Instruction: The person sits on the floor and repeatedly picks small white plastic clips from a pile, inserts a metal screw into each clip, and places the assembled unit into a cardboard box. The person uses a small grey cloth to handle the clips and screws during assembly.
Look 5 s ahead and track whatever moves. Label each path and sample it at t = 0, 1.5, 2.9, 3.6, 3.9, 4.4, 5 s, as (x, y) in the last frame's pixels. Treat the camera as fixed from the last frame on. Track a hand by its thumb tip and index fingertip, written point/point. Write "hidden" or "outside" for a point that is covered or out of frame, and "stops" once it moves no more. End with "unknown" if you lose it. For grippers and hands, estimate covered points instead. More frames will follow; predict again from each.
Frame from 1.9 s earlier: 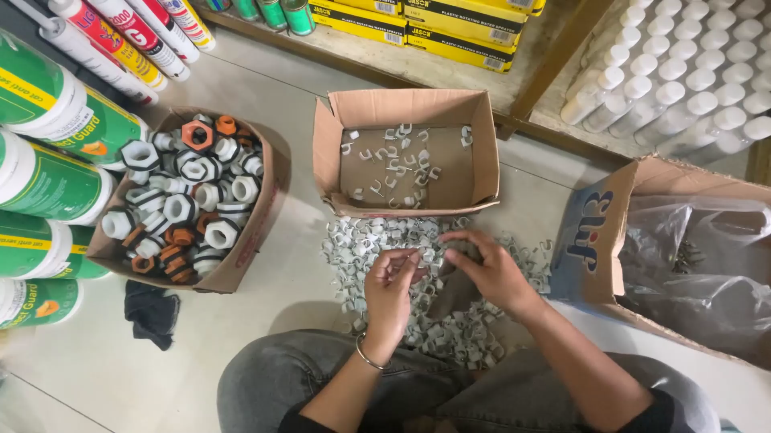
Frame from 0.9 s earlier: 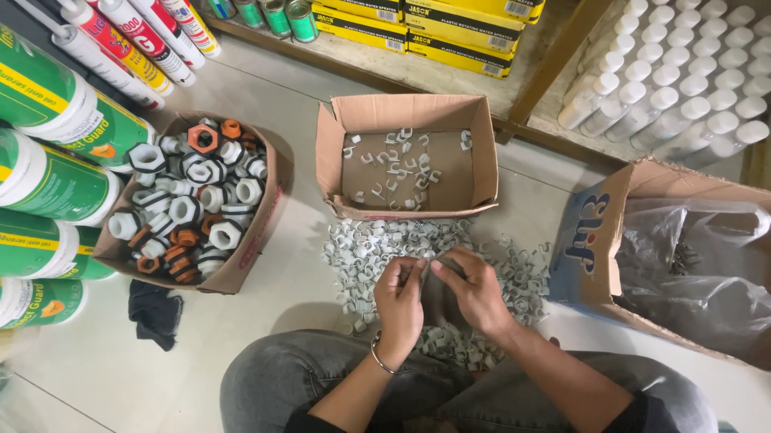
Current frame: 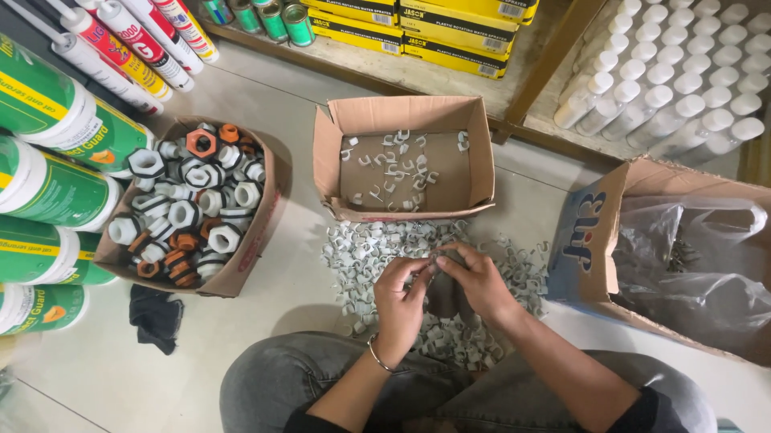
small grey cloth: (446, 289) (502, 260) (429, 276) (455, 291) (444, 296) (444, 284) (448, 293)
white plastic clip: hidden hidden hidden (443, 259) (427, 259) (428, 258) (432, 263)
left hand: (432, 265)/(434, 262) (400, 200)/(401, 191) (418, 269)/(427, 264) (438, 268)/(435, 260) (424, 264)/(425, 265) (423, 272)/(424, 265) (419, 263)/(426, 261)
right hand: (436, 254)/(431, 246) (509, 212)/(501, 224) (432, 274)/(417, 265) (442, 265)/(450, 251) (445, 275)/(436, 264) (438, 279)/(428, 253) (437, 275)/(438, 259)

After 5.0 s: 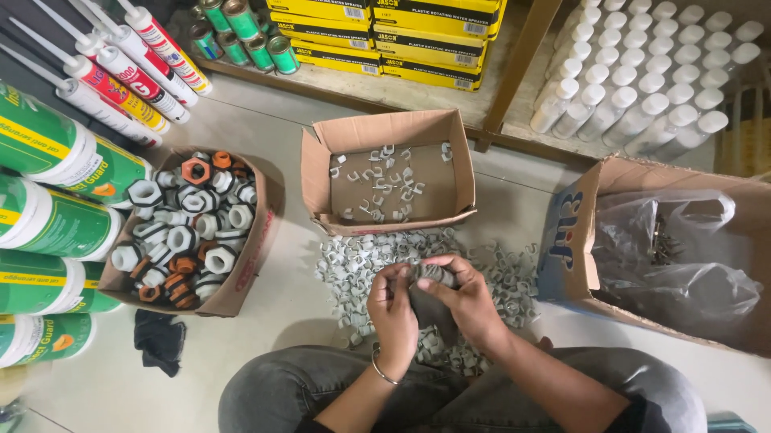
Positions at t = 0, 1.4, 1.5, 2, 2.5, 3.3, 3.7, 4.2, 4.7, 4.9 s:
small grey cloth: (432, 298) (435, 284) (438, 280) (518, 265) (465, 266) (447, 272) (449, 281) (440, 295) stops
white plastic clip: hidden hidden hidden hidden (437, 283) (393, 257) (428, 270) (415, 268) (419, 271) (422, 277)
left hand: (403, 271)/(410, 269) (388, 250)/(387, 260) (392, 250)/(388, 259) (434, 290)/(433, 288) (440, 288)/(440, 288) (384, 260)/(390, 257) (414, 272)/(416, 274) (404, 269)/(408, 265) (411, 277)/(414, 264) (416, 275)/(419, 267)
right hand: (420, 282)/(421, 266) (441, 281)/(438, 270) (445, 281)/(456, 280) (498, 229)/(514, 206) (456, 256)/(451, 218) (439, 273)/(430, 258) (426, 281)/(435, 272) (411, 297)/(432, 291) (425, 283)/(430, 273) (422, 289)/(426, 280)

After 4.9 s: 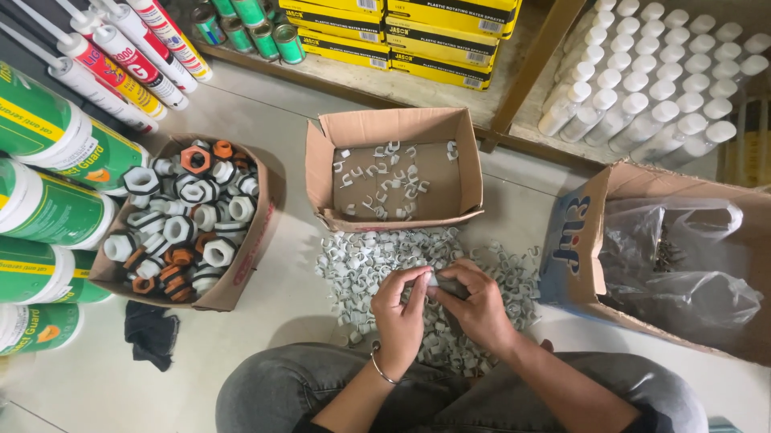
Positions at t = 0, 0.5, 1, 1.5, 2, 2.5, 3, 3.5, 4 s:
small grey cloth: (451, 291) (482, 282) (509, 256) (499, 265) (451, 282) (456, 289) (445, 291) (458, 283) (460, 278)
white plastic clip: (431, 278) (410, 239) hidden hidden hidden hidden hidden hidden hidden
white plastic clip: hidden hidden hidden (413, 264) (424, 272) (436, 270) (429, 274) (439, 264) (431, 266)
left hand: (426, 276)/(429, 268) (398, 232)/(404, 235) (438, 249)/(430, 256) (414, 271)/(415, 272) (429, 282)/(430, 284) (435, 273)/(436, 268) (418, 266)/(427, 276) (432, 270)/(440, 261) (420, 265)/(427, 256)
right hand: (430, 290)/(433, 281) (450, 265)/(462, 252) (500, 225)/(501, 214) (483, 230)/(481, 225) (433, 275)/(434, 254) (440, 275)/(442, 271) (435, 290)/(437, 278) (442, 279)/(446, 261) (440, 281)/(452, 253)

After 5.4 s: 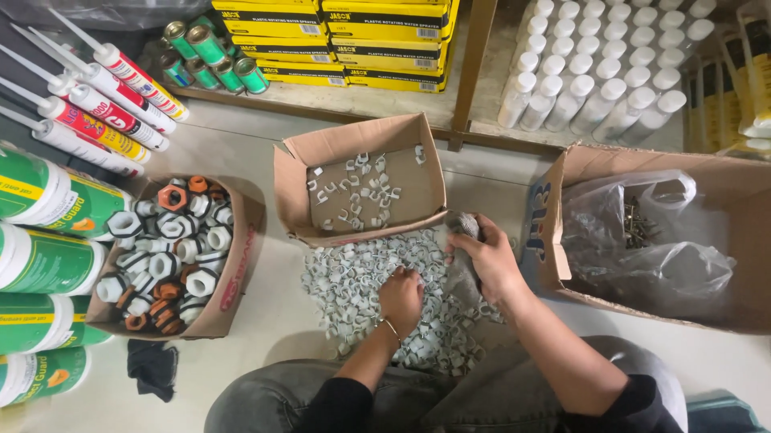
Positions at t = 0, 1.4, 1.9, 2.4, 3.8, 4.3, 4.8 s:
small grey cloth: (461, 265) (426, 299) (422, 300) (420, 304) (458, 259) (422, 297) (432, 318)
white plastic clip: hidden (402, 272) (386, 270) (392, 275) hidden hidden hidden
left hand: (421, 288)/(417, 285) (397, 280)/(397, 273) (374, 270)/(378, 264) (386, 278)/(388, 273) (418, 306)/(413, 303) (400, 282)/(401, 274) (400, 286)/(395, 278)
right hand: (450, 237)/(451, 222) (407, 284)/(416, 271) (404, 284)/(412, 270) (396, 280)/(411, 289) (453, 234)/(461, 220) (411, 271)/(409, 259) (410, 268)/(409, 285)

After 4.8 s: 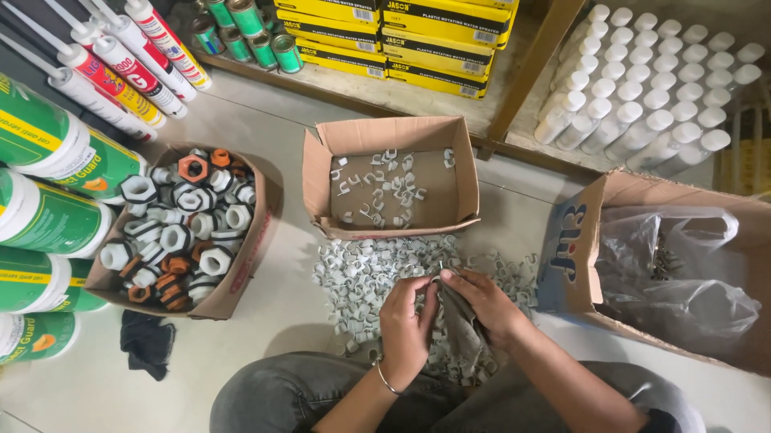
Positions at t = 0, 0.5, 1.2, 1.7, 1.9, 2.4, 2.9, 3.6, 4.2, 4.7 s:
small grey cloth: (460, 325) (452, 306) (458, 313) (456, 312) (462, 316) (503, 268) (488, 275) (447, 274) (460, 295) (461, 299)
white plastic clip: hidden hidden hidden hidden hidden hidden hidden (428, 265) (428, 254) (445, 269)
left hand: (433, 288)/(429, 279) (423, 282)/(425, 276) (431, 284)/(434, 284) (425, 277)/(430, 280) (424, 272)/(424, 280) (389, 211)/(394, 219) (405, 303)/(400, 304) (427, 270)/(434, 271) (420, 263)/(431, 263) (455, 275)/(442, 258)
right hand: (444, 271)/(438, 288) (434, 288)/(438, 278) (437, 282)/(441, 286) (432, 291)/(439, 293) (452, 264)/(458, 290) (477, 239)/(486, 236) (476, 239)/(483, 236) (442, 280)/(439, 259) (463, 266)/(457, 260) (454, 278)/(461, 269)

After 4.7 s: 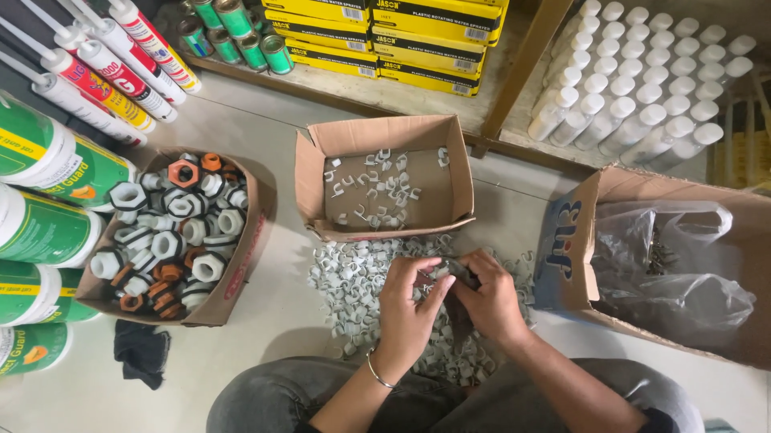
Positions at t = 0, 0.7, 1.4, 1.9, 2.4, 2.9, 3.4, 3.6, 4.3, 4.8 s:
small grey cloth: (458, 298) (475, 323) (457, 297) (462, 323) (498, 268) (507, 262) (536, 248) (534, 249) (455, 287) (457, 291)
white plastic clip: hidden hidden hidden hidden hidden hidden hidden (407, 278) (429, 275) (432, 271)
left hand: (450, 275)/(437, 258) (442, 274)/(440, 270) (424, 264)/(433, 255) (427, 270)/(439, 262) (382, 208)/(382, 191) (438, 354)/(433, 337) (426, 316)/(424, 317) (412, 283)/(412, 283) (435, 282)/(424, 267) (431, 278)/(426, 271)
right hand: (450, 278)/(457, 269) (445, 280)/(437, 284) (444, 282)/(447, 265) (448, 280)/(452, 281) (489, 234)/(486, 235) (500, 236)/(495, 236) (537, 216)/(532, 217) (538, 218)/(533, 217) (429, 280)/(442, 260) (428, 277)/(438, 265)

